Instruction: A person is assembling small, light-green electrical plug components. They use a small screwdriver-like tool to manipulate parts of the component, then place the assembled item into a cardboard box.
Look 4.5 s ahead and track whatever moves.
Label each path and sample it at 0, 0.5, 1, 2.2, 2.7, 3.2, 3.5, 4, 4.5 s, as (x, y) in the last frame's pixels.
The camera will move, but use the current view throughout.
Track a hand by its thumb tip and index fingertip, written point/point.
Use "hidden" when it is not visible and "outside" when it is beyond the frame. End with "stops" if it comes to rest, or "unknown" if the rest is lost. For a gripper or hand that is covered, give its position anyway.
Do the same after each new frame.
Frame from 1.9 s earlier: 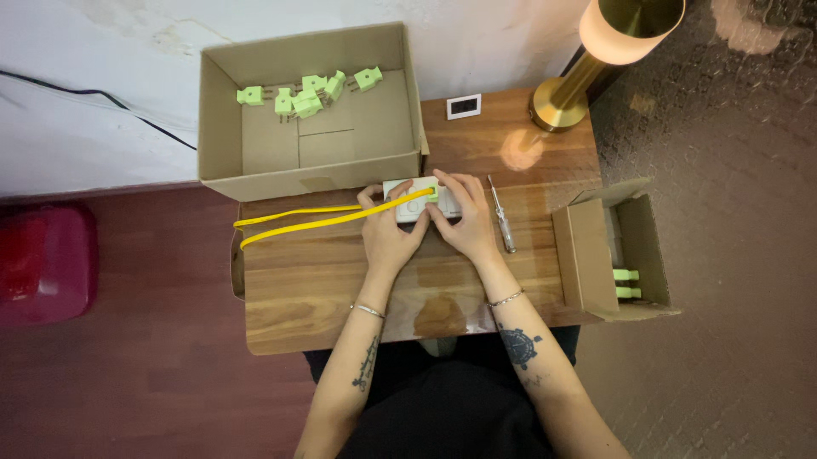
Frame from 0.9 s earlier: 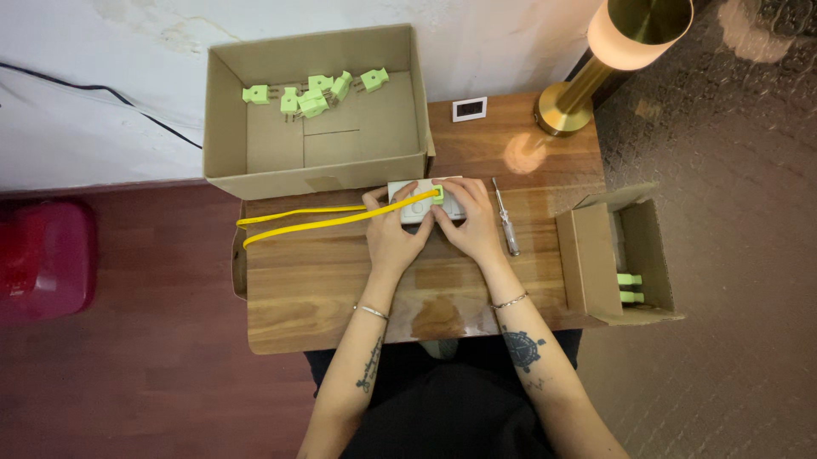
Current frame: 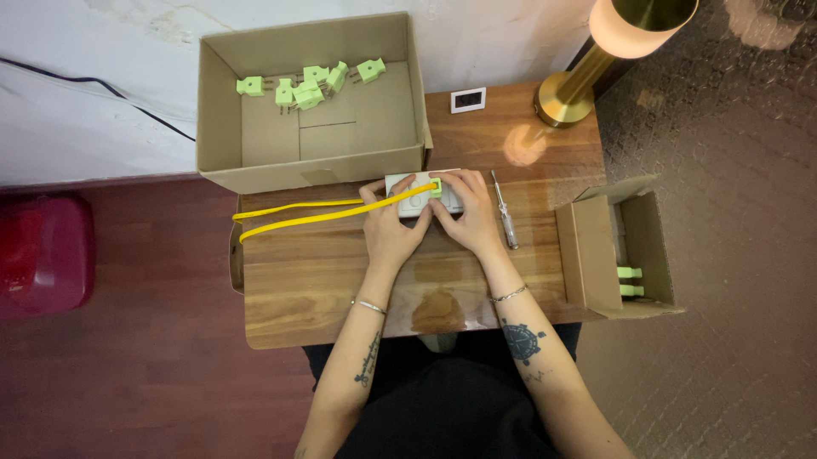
light-green plug body: (435, 187) (435, 188) (436, 188) (437, 184) (461, 201) (462, 253) stops
light-green plug cover: (435, 187) (435, 188) (436, 188) (439, 184) (461, 201) (462, 253) stops
yellow cable: (336, 215) (336, 215) (335, 217) (336, 211) (343, 228) (342, 254) stops
clear-handled screwdriver: (504, 213) (504, 213) (504, 213) (504, 213) (504, 213) (504, 213) (504, 213) (506, 211) (518, 228)
left hand: (432, 208)/(415, 176) (433, 208)/(414, 177) (434, 209)/(415, 176) (434, 207)/(412, 177) (431, 214)/(412, 197) (457, 278)/(459, 268) (459, 267)/(460, 249) (472, 263)/(462, 245) (471, 262)/(461, 245)
right hand: (430, 200)/(432, 177) (431, 201)/(432, 178) (431, 200)/(433, 177) (430, 193)/(435, 174) (453, 215)/(455, 192) (462, 267)/(465, 247) (474, 264)/(473, 246) (499, 224)/(517, 224) (506, 229)/(517, 225)

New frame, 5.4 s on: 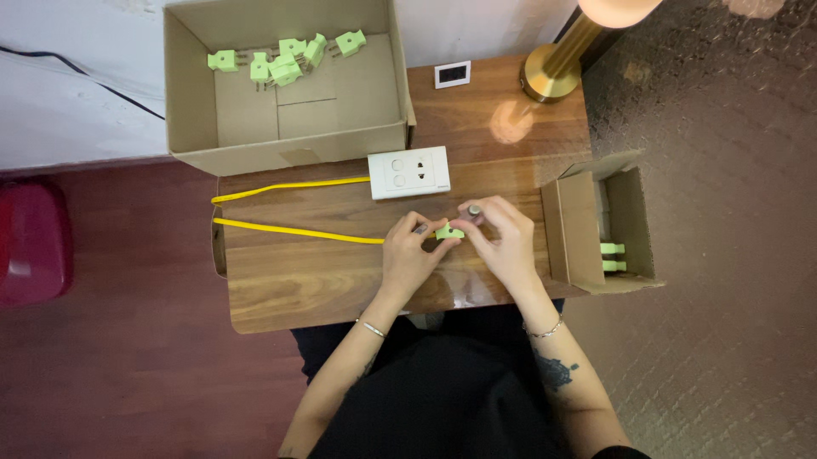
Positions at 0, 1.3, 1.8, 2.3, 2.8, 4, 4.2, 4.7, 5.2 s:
right hand: (455, 219)/(460, 212) (448, 224)/(457, 219) (472, 210)/(453, 209) (454, 226)/(457, 217) (443, 242)/(451, 213) (456, 225)/(446, 215) (461, 223)/(447, 201) (453, 229)/(452, 219) (445, 237)/(448, 205)

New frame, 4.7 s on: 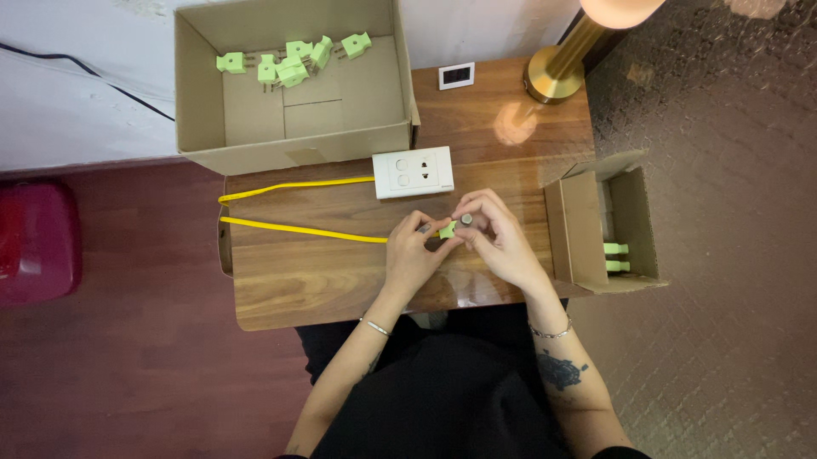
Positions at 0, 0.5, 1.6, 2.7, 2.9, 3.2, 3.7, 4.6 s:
right hand: (457, 227)/(456, 217) (449, 235)/(452, 203) (449, 231)/(454, 217) (454, 233)/(451, 227) (460, 228)/(445, 210) (449, 238)/(452, 221) (468, 218)/(445, 208) (452, 233)/(449, 200)

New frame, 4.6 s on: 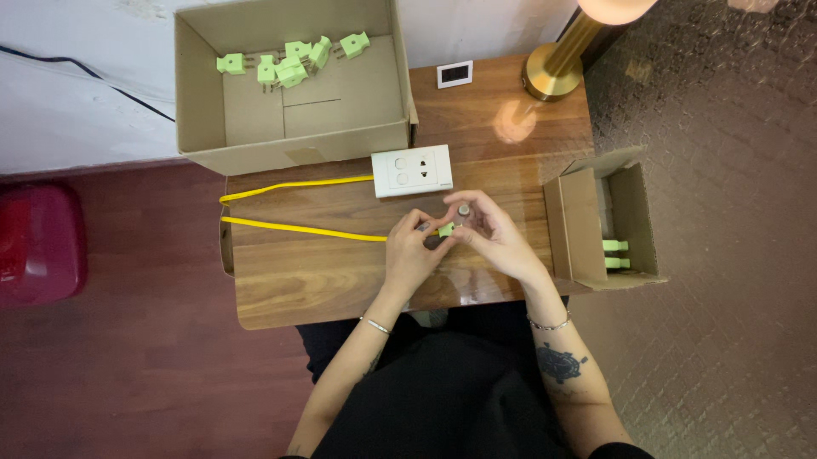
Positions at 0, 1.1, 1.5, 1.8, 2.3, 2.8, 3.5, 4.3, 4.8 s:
clear-handled screwdriver: (462, 214) (468, 206) (500, 186) (491, 180) stops
left hand: (456, 237)/(447, 224) (460, 238)/(448, 220) (461, 239)/(448, 220) (460, 239)/(448, 220) (456, 240)/(448, 221) (452, 243)/(448, 223) (449, 248)/(447, 228) (432, 246)/(431, 242) (430, 246)/(432, 241)
right hand: (450, 230)/(447, 197) (459, 214)/(460, 199) (497, 188)/(504, 178) (495, 194)/(502, 188) (483, 210)/(481, 205) (483, 214)/(477, 209) (460, 236)/(460, 221) (454, 248)/(456, 228) (455, 249)/(457, 228)

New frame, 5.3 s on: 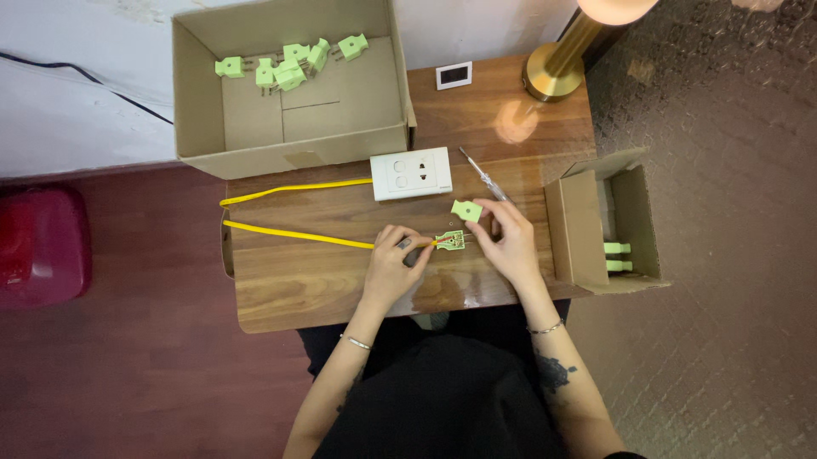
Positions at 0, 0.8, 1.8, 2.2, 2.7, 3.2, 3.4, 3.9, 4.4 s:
right hand: (468, 226)/(473, 204) (470, 222)/(459, 216) (474, 219)/(468, 211) (472, 232)/(470, 230) (472, 235)/(470, 235) (478, 229)/(476, 228) (478, 227)/(477, 225) (477, 231)/(475, 228) (470, 249)/(471, 243)

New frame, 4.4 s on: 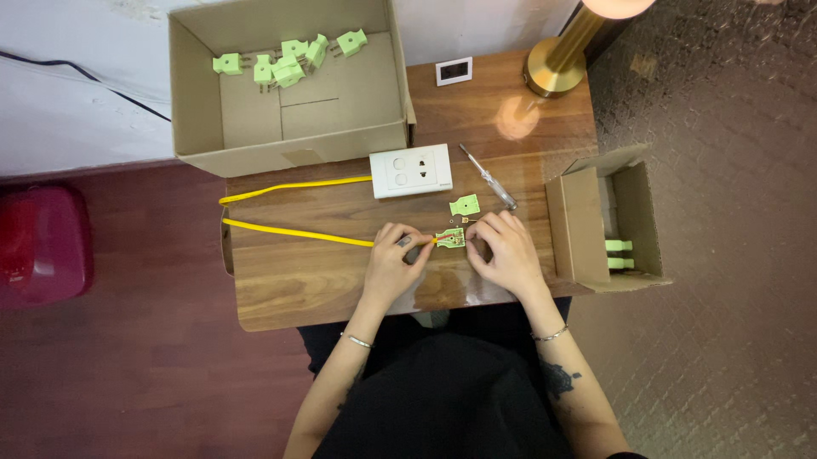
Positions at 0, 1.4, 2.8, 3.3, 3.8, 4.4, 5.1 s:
left hand: (430, 245)/(430, 242) (426, 246)/(430, 242) (408, 208)/(407, 207) (403, 213)/(402, 211) (436, 238)/(433, 229) (449, 254)/(448, 233) (446, 254)/(446, 236)

